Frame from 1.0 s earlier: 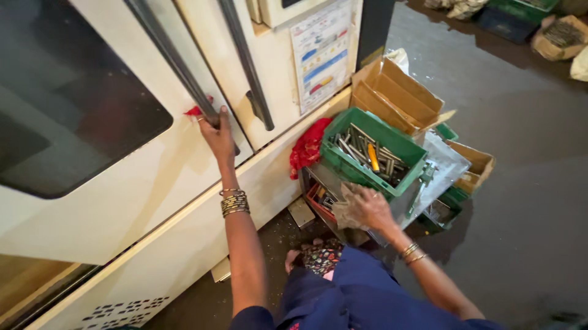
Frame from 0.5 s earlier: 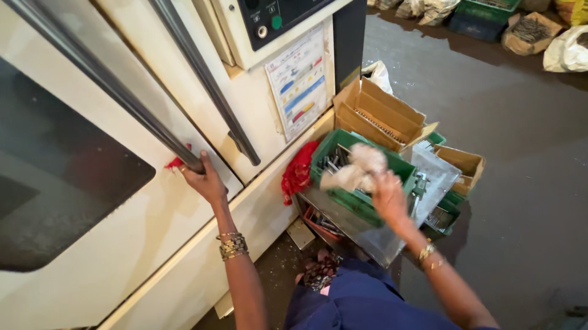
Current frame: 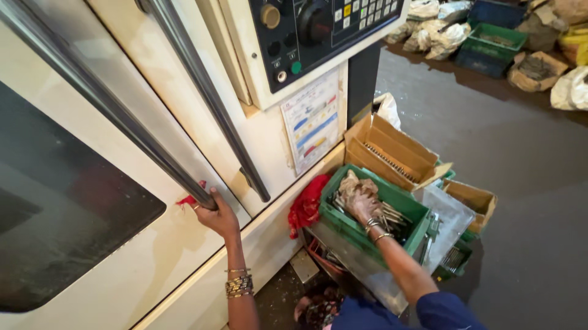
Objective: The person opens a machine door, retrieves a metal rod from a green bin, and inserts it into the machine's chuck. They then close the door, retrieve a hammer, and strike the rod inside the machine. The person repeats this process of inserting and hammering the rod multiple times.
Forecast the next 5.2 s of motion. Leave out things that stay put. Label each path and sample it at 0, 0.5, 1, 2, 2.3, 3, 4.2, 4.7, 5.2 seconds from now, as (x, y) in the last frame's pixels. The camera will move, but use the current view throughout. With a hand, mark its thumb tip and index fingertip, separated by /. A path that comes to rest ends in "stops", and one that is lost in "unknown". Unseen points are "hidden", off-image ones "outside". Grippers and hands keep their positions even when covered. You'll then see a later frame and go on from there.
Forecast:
dirty off-white rag: (355, 189) (361, 194) (360, 212) (386, 218) (389, 182) (349, 208) (385, 193) (350, 187) (359, 202)
left hand: (212, 188)/(202, 185) (213, 191)/(204, 187) (210, 192)/(204, 190) (212, 193)/(205, 189) (210, 191)/(204, 189) (208, 195)/(203, 191) (209, 199)/(205, 197) (209, 201)/(206, 200) (207, 195)/(203, 194)
right hand: (341, 193)/(356, 182) (376, 201)/(376, 189) (370, 224)/(361, 216) (386, 220)/(378, 219) (406, 188)/(397, 179) (355, 216)/(346, 204) (393, 178)/(386, 179) (354, 177)/(361, 173) (360, 219)/(353, 210)

